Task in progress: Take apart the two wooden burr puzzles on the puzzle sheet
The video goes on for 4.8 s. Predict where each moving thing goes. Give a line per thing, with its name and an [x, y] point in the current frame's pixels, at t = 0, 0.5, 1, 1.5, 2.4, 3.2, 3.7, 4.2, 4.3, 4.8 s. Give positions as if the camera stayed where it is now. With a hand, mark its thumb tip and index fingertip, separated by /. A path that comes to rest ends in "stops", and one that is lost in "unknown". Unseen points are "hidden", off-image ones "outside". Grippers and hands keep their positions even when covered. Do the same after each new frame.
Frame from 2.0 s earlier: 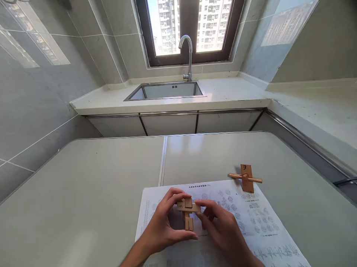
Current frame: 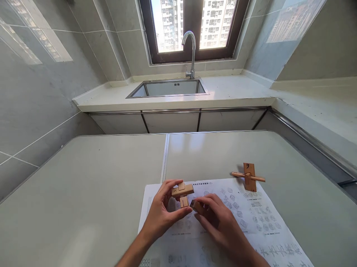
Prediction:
small light wooden burr puzzle: [182, 194] [186, 198] [189, 201] [191, 205] [195, 212] [195, 214] [213, 189] [231, 180] stops
left hand: [192, 208]/[185, 183] [195, 214]/[189, 186] [196, 219]/[191, 189] [195, 218]/[193, 193] [206, 230]/[200, 201] [204, 241]/[201, 198] [198, 221]/[193, 186] [196, 213]/[197, 197] [196, 212]/[197, 200] [195, 208]/[197, 209]
right hand: [199, 213]/[194, 206] [202, 206]/[204, 207] [203, 205]/[202, 204] [201, 213]/[201, 208] [201, 219]/[198, 212] [204, 211]/[208, 226] [221, 191]/[214, 204] [234, 182]/[232, 187] [235, 181]/[230, 187] [216, 192]/[216, 203]

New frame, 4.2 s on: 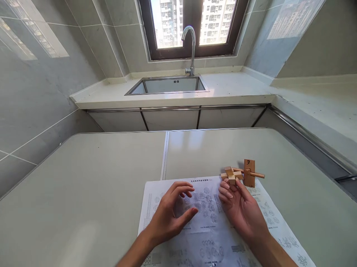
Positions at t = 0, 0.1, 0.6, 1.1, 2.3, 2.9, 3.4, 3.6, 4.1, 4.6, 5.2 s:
left hand: [196, 209]/[197, 193] [195, 208]/[197, 196] [195, 204]/[197, 204] stops
right hand: [234, 178]/[231, 183] [234, 177]/[229, 183] [216, 188]/[216, 199] stops

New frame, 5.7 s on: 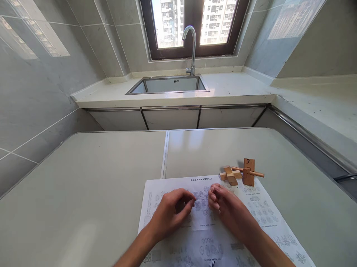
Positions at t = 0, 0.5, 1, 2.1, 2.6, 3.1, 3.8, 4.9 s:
wooden plank marked 3: [249, 173] [249, 173] [249, 173] [250, 169] [252, 168] [260, 172] [212, 197] [197, 209]
slotted wooden plank marked 2: [248, 172] [248, 172] [248, 172] [249, 171] [253, 169] [261, 172] [212, 200] [198, 209]
wooden plank with side notch: hidden hidden hidden hidden hidden [264, 175] [214, 188] [201, 209]
left hand: [193, 202]/[196, 204] [193, 202]/[196, 204] [193, 202]/[196, 203] [193, 202]/[196, 203] [192, 202]/[196, 204] [192, 202]/[196, 204] [196, 210]/[193, 194] [209, 246]/[198, 187]
right hand: [215, 186]/[214, 196] [215, 186]/[215, 196] [215, 186]/[216, 196] [250, 172]/[248, 182] [253, 171]/[253, 177] [244, 173]/[234, 181] [206, 208]/[207, 218] [210, 206]/[214, 222]

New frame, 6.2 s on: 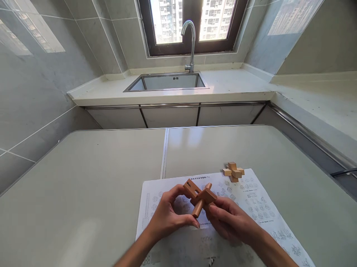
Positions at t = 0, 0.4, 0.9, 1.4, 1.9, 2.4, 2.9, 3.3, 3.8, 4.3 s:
wooden plank marked 3: [197, 194] [196, 194] [195, 194] [196, 193] [197, 191] [200, 189] [207, 181] [207, 184] [204, 186] [204, 187]
slotted wooden plank marked 2: [201, 201] [200, 201] [199, 200] [199, 200] [200, 199] [201, 198] [214, 185] [212, 192] [210, 193] [210, 194]
wooden plank with side notch: [207, 197] [206, 196] [206, 196] [206, 195] [206, 196] [205, 195] [196, 197] [171, 192] [170, 198] [170, 193]
left hand: [206, 228]/[194, 201] [204, 229]/[196, 204] [200, 224]/[196, 200] [197, 222]/[198, 200] [193, 212]/[199, 195] [194, 196]/[196, 198] [183, 191]/[187, 193] [165, 173]/[171, 177] [168, 178]/[171, 184] [179, 198]/[181, 179]
right hand: [209, 206]/[209, 218] [208, 207]/[206, 219] [207, 204]/[206, 217] [206, 205]/[205, 220] [207, 205]/[210, 223] [210, 202]/[207, 213] [214, 192]/[210, 201] [216, 193]/[205, 198] [214, 192]/[208, 203] [213, 194]/[206, 202]

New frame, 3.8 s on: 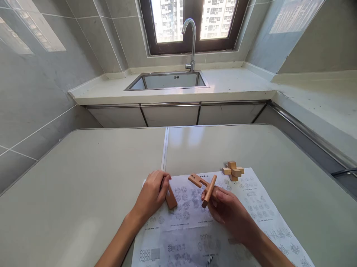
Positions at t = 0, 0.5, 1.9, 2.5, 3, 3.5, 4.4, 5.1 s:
wooden plank marked 3: [204, 185] [203, 185] [199, 200] [200, 201] [197, 200] [198, 200] [191, 192] [188, 194]
slotted wooden plank marked 2: [209, 191] [209, 192] [203, 204] [211, 208] [212, 206] [214, 206] [220, 196] [203, 202]
wooden plank with side notch: [170, 196] [170, 191] [161, 186] [161, 186] [161, 186] [161, 186] [161, 186] hidden
left hand: [168, 177]/[171, 182] [179, 197]/[180, 178] [189, 200]/[196, 191] [190, 200]/[198, 193] [191, 201]/[198, 192] [190, 199]/[198, 192] [186, 194]/[188, 192] [185, 194]/[179, 201]
right hand: [213, 191]/[207, 201] [212, 192]/[205, 200] [213, 204]/[212, 201] [212, 205]/[210, 200] [211, 194]/[211, 197] [214, 195]/[211, 197] [220, 187]/[216, 185] [202, 198]/[202, 188]

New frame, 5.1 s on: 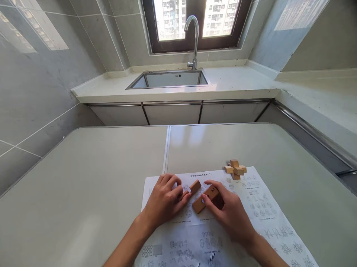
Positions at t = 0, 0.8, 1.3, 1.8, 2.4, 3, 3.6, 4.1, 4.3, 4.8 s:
wooden plank marked 3: [190, 191] [189, 192] [190, 199] [183, 207] [175, 200] [167, 191] [169, 190] [167, 190] stops
slotted wooden plank marked 2: [205, 200] [201, 201] [201, 204] [192, 205] [182, 196] [175, 189] stops
left hand: [187, 191]/[180, 198] [185, 191]/[180, 195] [190, 203]/[192, 186] [193, 213]/[199, 194] [187, 210]/[190, 193] [182, 200]/[183, 178] [178, 189]/[182, 171] [174, 190]/[185, 176] [180, 193]/[195, 188] [197, 213]/[215, 202]
right hand: [204, 195]/[204, 186] [203, 196]/[201, 182] [203, 198]/[198, 185] [207, 200]/[194, 190] [205, 200]/[193, 190] [204, 200]/[194, 193] [204, 200]/[194, 195] [204, 201]/[194, 195] [204, 201]/[194, 194] [207, 203]/[196, 199]

